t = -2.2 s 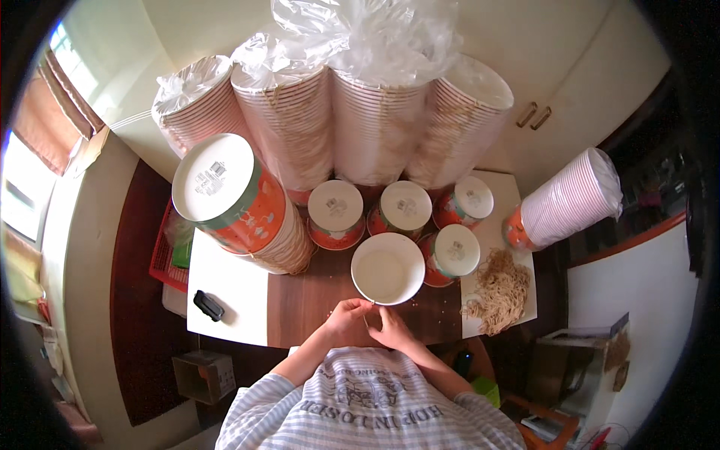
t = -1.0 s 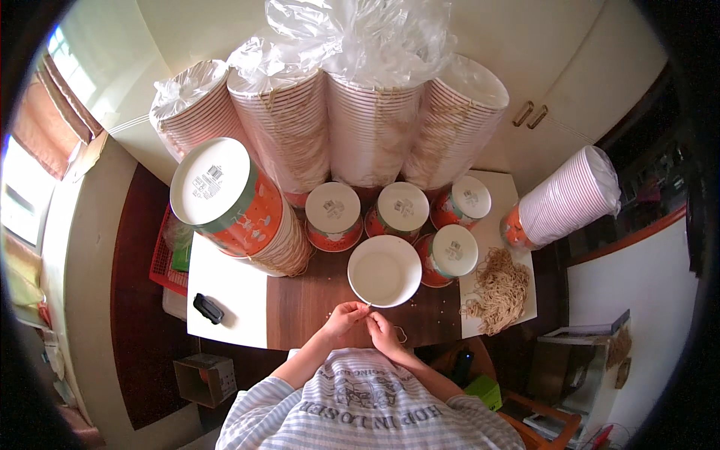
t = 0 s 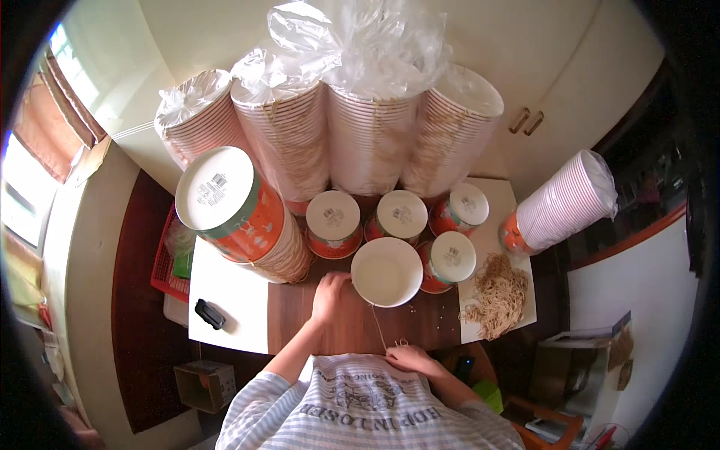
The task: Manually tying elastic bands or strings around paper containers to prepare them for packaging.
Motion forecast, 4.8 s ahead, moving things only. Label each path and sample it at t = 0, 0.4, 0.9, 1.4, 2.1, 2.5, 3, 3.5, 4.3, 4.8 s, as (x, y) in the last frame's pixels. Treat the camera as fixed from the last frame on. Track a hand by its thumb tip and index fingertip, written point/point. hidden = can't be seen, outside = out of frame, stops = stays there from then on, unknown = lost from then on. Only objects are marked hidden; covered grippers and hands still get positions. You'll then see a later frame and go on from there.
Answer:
orange paper bucket with white interior: (387, 272) (382, 279) (370, 325) (372, 326) stops
piece of tan twine: (381, 335) (396, 342) (388, 334) (392, 319) (373, 324) (371, 326) (367, 317) (366, 313) (371, 314) (377, 313)
left hand: (346, 291)/(349, 278) (349, 303)/(355, 297) (376, 329)/(386, 324) (364, 328)/(374, 338) (354, 336)/(350, 339) (343, 344)/(342, 349) (332, 329)/(334, 327) (333, 325)/(336, 319) (333, 326)/(336, 319) unknown
right hand: (387, 356)/(390, 355) (418, 370)/(412, 380) (420, 280)/(412, 282) (425, 275)/(417, 275) (355, 339)/(349, 328) (349, 340)/(346, 336) (347, 326)/(346, 323) stops

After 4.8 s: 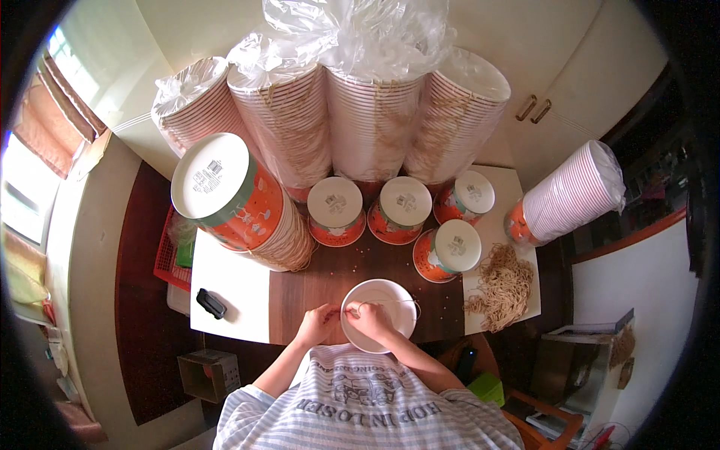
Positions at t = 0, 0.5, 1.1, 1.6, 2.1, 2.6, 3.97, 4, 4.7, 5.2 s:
orange paper bucket with white interior: (379, 316) (380, 316) (381, 315) (381, 314) (388, 288) (387, 271) stops
piece of tan twine: (380, 301) (380, 303) (365, 303) (361, 306) (356, 300) (356, 288) (374, 275) stops
right hand: (346, 312)/(348, 310) (346, 311)/(349, 309) (367, 321)/(360, 298) (362, 315)/(354, 295) (372, 322)/(365, 292) (358, 296)/(352, 286) (359, 306)/(359, 303) (358, 309)/(358, 305) (361, 298)/(361, 291) (363, 298)/(361, 292)

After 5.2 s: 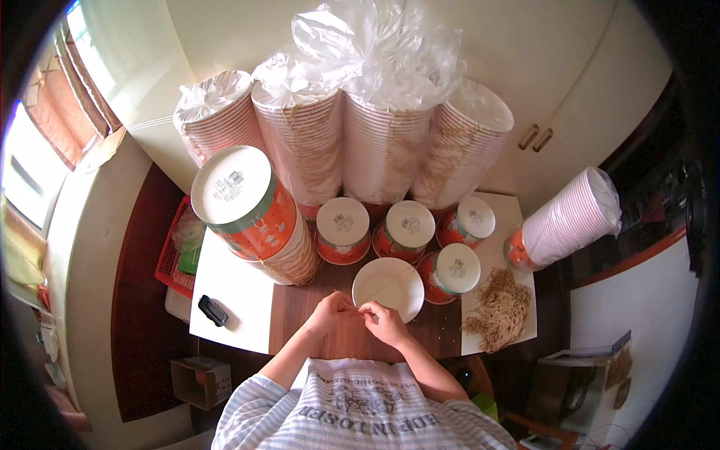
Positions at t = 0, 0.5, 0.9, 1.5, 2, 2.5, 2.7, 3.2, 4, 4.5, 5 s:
piece of tan twine: (377, 295) (374, 296) (367, 305) (364, 308) (366, 306) (365, 306) (365, 307) stops
left hand: (355, 312)/(351, 304) (356, 311)/(353, 303) (359, 317)/(358, 313) (355, 314)/(355, 307) (358, 313)/(359, 305) (358, 313)/(356, 308) (358, 311)/(357, 310) (357, 313)/(360, 313) (354, 311)/(355, 307) (359, 315)/(358, 309) (360, 319)/(362, 315)

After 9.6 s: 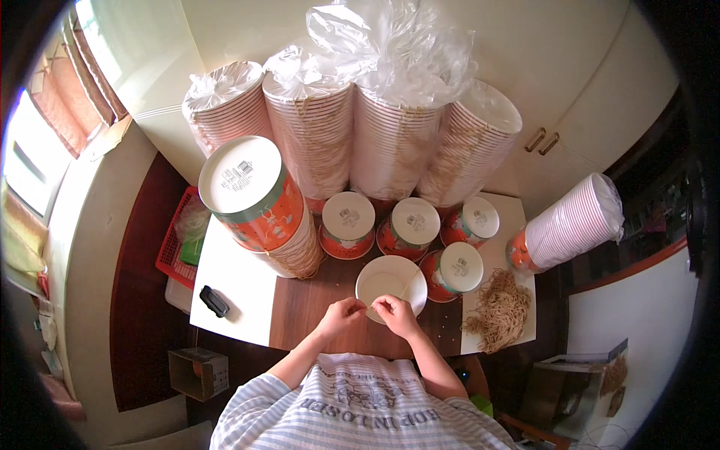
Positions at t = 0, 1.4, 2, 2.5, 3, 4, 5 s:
orange paper bucket with white interior: (391, 289) (387, 293) (387, 293) (387, 293) (387, 293) (385, 293) (382, 300)
piece of tan twine: (370, 306) (369, 306) (369, 305) (369, 306) (368, 307) (363, 319) (388, 315)
left hand: (362, 311)/(362, 306) (362, 309)/(361, 308) (362, 307)/(362, 306) (363, 307)/(361, 306) (360, 307)/(359, 304) (354, 315)/(357, 321) (350, 324)/(352, 327)
right hand: (375, 304)/(375, 303) (374, 305)/(374, 304) (371, 306)/(372, 303) (372, 304)/(374, 304) (373, 304)/(374, 305) (365, 325)/(366, 320) (361, 336)/(361, 334)

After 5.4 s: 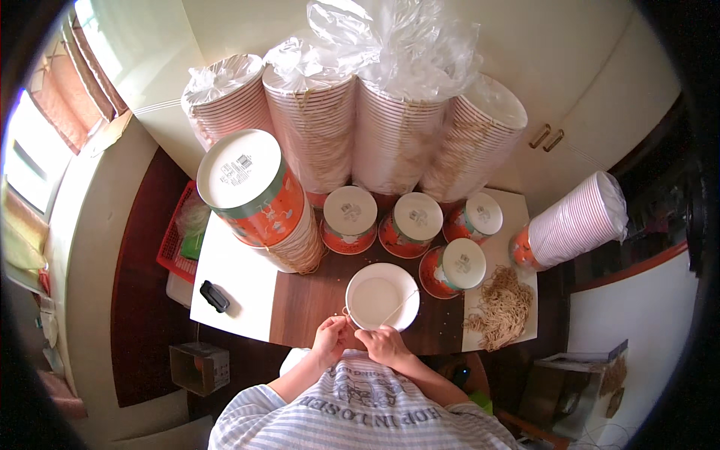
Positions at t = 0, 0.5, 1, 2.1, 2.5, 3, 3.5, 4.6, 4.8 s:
orange paper bucket with white interior: (382, 298) (378, 277) (378, 277) (380, 277) (384, 278) (391, 287) (392, 286) (394, 283) (402, 289)
piece of tan twine: (391, 315) (386, 312) (384, 300) (385, 299) (388, 300) (392, 301) (394, 302) (396, 299) (396, 305)
left hand: (341, 316)/(343, 318) (349, 315)/(349, 317) (348, 314)/(352, 315) (357, 307)/(352, 305) (355, 309)/(358, 305) (367, 316)/(373, 318) (365, 313)/(370, 315) (372, 309)/(372, 313) (370, 309)/(371, 311)
right hand: (366, 339)/(362, 338) (393, 319)/(387, 313) (361, 323)/(364, 323) (361, 330)/(363, 328) (361, 329)/(363, 328) (361, 334)/(359, 333) (365, 332)/(365, 332) (376, 334)/(373, 331) (369, 338)/(371, 337)

